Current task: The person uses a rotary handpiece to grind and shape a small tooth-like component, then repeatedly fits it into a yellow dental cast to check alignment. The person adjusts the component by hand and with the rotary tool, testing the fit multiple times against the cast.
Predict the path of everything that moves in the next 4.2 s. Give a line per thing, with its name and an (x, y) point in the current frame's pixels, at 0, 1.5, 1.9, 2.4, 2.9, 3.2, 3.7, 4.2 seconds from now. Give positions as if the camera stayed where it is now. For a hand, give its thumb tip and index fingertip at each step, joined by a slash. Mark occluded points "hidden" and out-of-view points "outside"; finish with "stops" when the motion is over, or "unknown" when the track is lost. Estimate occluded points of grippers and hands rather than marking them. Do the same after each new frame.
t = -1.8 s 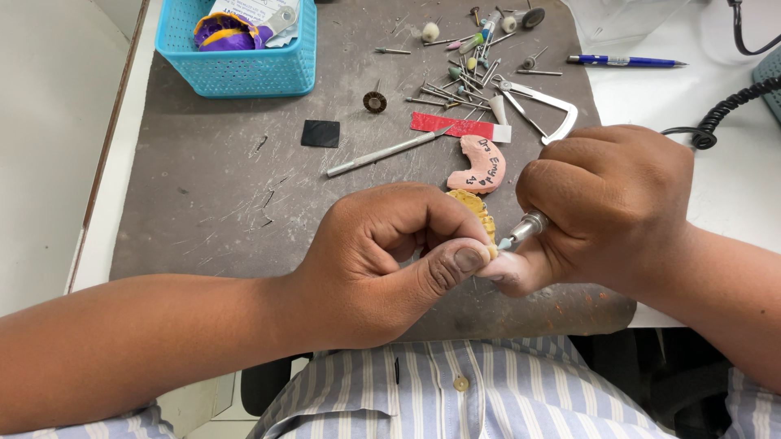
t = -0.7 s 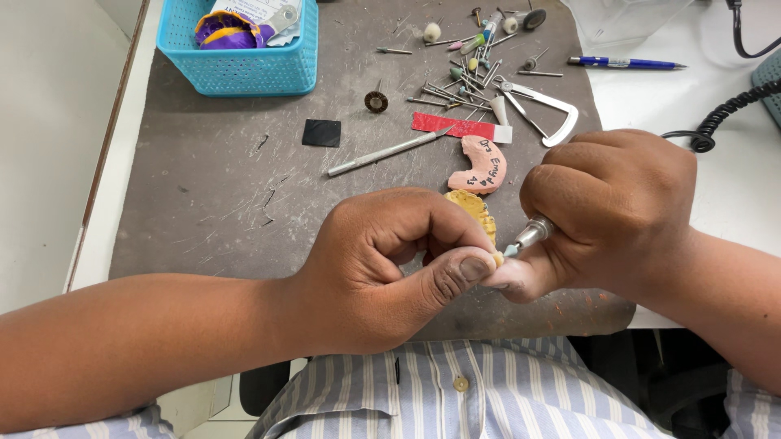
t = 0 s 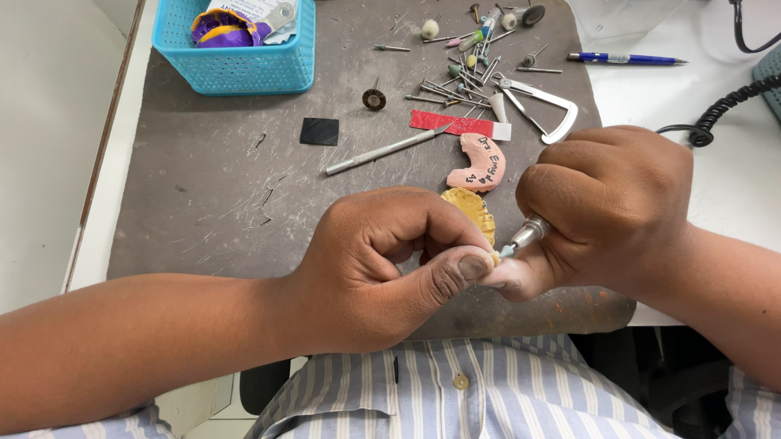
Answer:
black and silver rotary handpiece: (530, 233) (529, 235) (530, 234) (531, 211) (521, 214) (516, 215) (516, 213) (511, 217)
small tooth-like crown: (495, 256) (496, 258) (496, 255) (491, 230) (488, 225) (485, 221) (480, 235) (476, 238)
left hand: (475, 267)/(474, 264) (474, 268)/(472, 268) (474, 265)/(475, 262) (465, 255)/(465, 250) (463, 251)/(460, 245) (464, 247)/(461, 242) (469, 265)/(451, 246) (465, 266)/(445, 251)
right hand: (470, 282)/(564, 215) (470, 281)/(563, 215) (469, 275)/(562, 213) (477, 262)/(551, 215) (471, 255)/(538, 220) (468, 251)/(536, 216) (466, 262)/(536, 214) (464, 270)/(525, 207)

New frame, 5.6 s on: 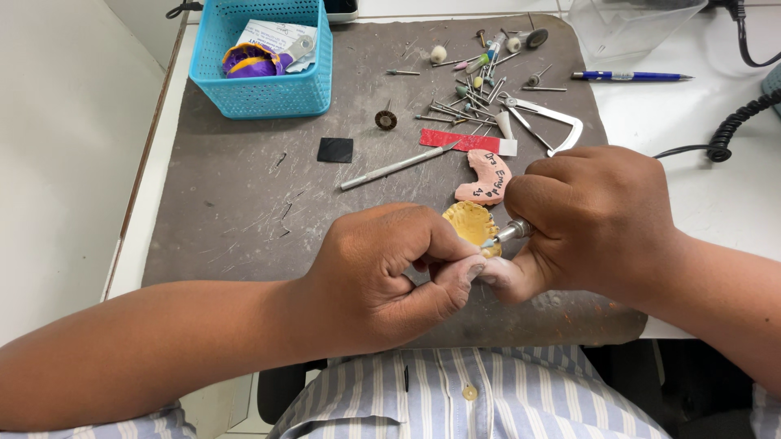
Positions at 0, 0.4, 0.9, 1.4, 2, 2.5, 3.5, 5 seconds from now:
black and silver rotary handpiece: (515, 230) (520, 228) (515, 224) (513, 225) (510, 224) (509, 231) (536, 227) (524, 233)
small tooth-like crown: (481, 252) (482, 245) (482, 233) (483, 233) (481, 230) (482, 234) (497, 250) (486, 254)
left hand: (470, 279)/(452, 265) (466, 271)/(467, 252) (460, 259)/(458, 247) (462, 258)/(459, 248) (461, 254)/(460, 245) (461, 254)/(462, 241) (482, 268)/(475, 260) (477, 276)/(462, 263)
right hand: (467, 274)/(530, 216) (472, 267)/(534, 214) (470, 260)/(526, 220) (468, 257)/(521, 216) (467, 260)/(520, 220) (465, 267)/(510, 219) (485, 267)/(552, 227) (479, 275)/(544, 228)

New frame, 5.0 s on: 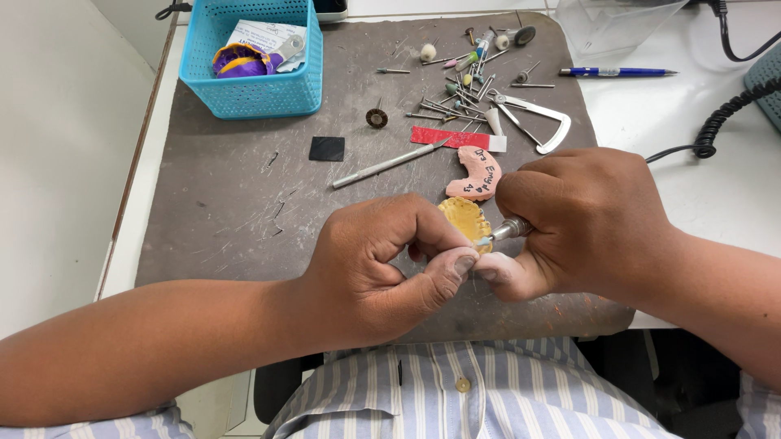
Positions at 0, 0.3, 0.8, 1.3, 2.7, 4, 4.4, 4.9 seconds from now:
black and silver rotary handpiece: (512, 228) (516, 204) (513, 152) (542, 140) (574, 168) stops
small tooth-like crown: (475, 249) (481, 251) (461, 219) (452, 203) (480, 176) (523, 192) (480, 215) (478, 212)
yellow dental cast: (465, 221) (465, 221) (465, 221) (465, 221) (465, 221) (452, 230) (462, 213) (460, 223)
left hand: (466, 270)/(452, 258) (464, 272)/(457, 255) (441, 239)/(445, 223) (427, 198)/(455, 207) (455, 214)/(476, 183) (468, 249)/(454, 207) (479, 240)/(489, 210) (473, 253)/(493, 207)
right hand: (469, 270)/(531, 224) (474, 263)/(524, 203) (518, 173)/(517, 148) (564, 154)/(564, 141) (482, 185)/(494, 163) (518, 212)/(532, 183) (471, 220)/(495, 199) (469, 223)/(488, 194)

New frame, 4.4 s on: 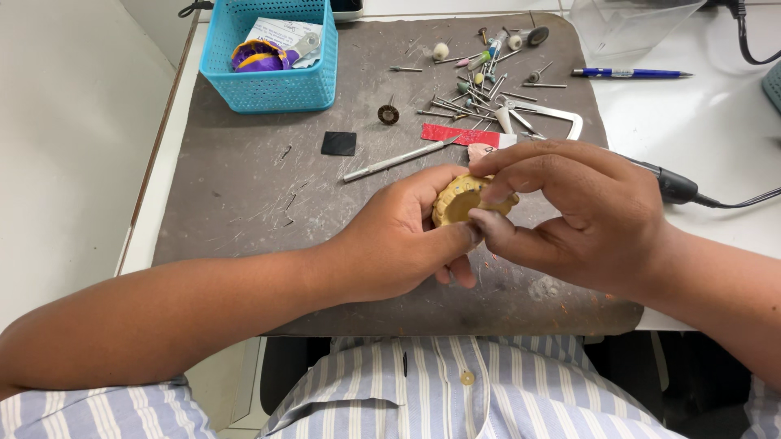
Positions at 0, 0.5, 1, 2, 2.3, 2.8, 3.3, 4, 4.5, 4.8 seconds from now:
small tooth-like crown: (484, 205) (482, 202) (481, 211) (480, 230) (479, 234) (479, 239) (487, 244) (488, 261) (488, 275) (479, 236)
yellow dental cast: (467, 204) (465, 213) (467, 218) (466, 242) (466, 245) (469, 253) (475, 251) (475, 249) (485, 263) (474, 245)
left hand: (483, 230)/(494, 203) (477, 242)/(498, 200) (467, 224)/(493, 217) (475, 260)/(502, 231) (475, 262)/(502, 239) (472, 272)/(503, 231) (469, 279)/(491, 234) (474, 278)/(474, 218) (474, 282)/(477, 237) (472, 259)/(470, 218)
right hand: (476, 210)/(498, 190) (474, 213)/(492, 184) (470, 227)/(490, 163) (479, 246)/(501, 199) (479, 249)/(502, 202) (482, 255)/(503, 207) (484, 259)/(510, 216) (498, 272)/(514, 244) (520, 288)/(525, 265) (501, 246)/(512, 213)

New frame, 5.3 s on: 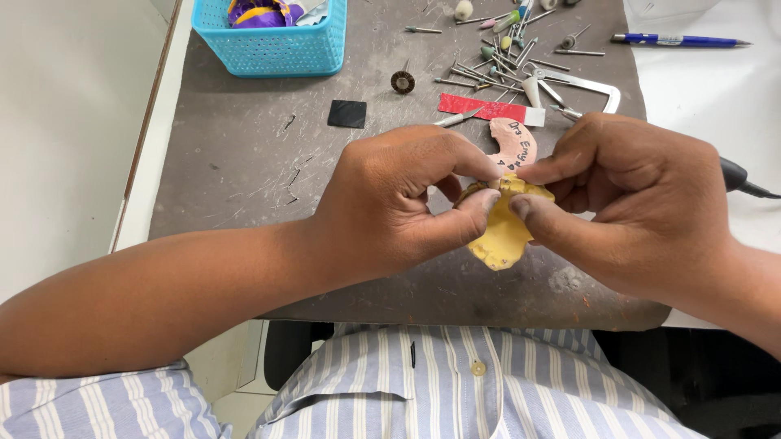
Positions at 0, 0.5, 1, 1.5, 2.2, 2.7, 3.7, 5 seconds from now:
black and silver rotary handpiece: (727, 173) (727, 173) (727, 173) (727, 173) (635, 43) (587, 123) (595, 274) (559, 271)
small tooth-like crown: (504, 184) (493, 180) (498, 180) (502, 181) (503, 179) (511, 181) (512, 242) (528, 281)
yellow dental cast: (503, 226) (502, 216) (492, 210) stops
left hand: (493, 206)/(491, 181) (485, 198)/(489, 168) (493, 207)/(509, 175) (492, 201)/(484, 181) (488, 194)/(496, 182) (488, 194)/(504, 192) (492, 248)/(497, 246) (500, 279)/(516, 287)
right hand: (520, 202)/(537, 188) (518, 189)/(522, 152) (524, 193)/(508, 196) (541, 183)/(518, 172) (630, 63)/(611, 88) (561, 137)/(555, 126) (507, 251)/(587, 267) (500, 284)/(574, 266)

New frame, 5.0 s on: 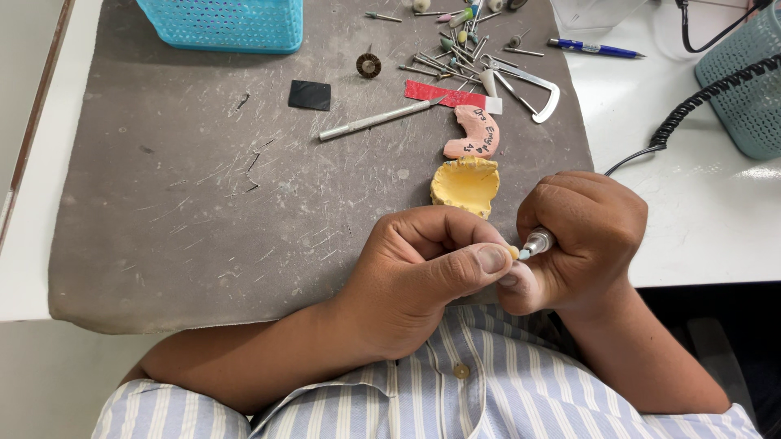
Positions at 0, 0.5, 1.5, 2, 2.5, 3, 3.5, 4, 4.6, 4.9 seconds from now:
right hand: (489, 256)/(542, 239) (488, 263)/(540, 243) (482, 264)/(541, 240) (483, 266)/(540, 241) (486, 272)/(541, 245) (492, 264)/(544, 244) (492, 262)/(544, 240) (483, 260)/(544, 237) (484, 267)/(541, 239) (484, 268)/(544, 239)

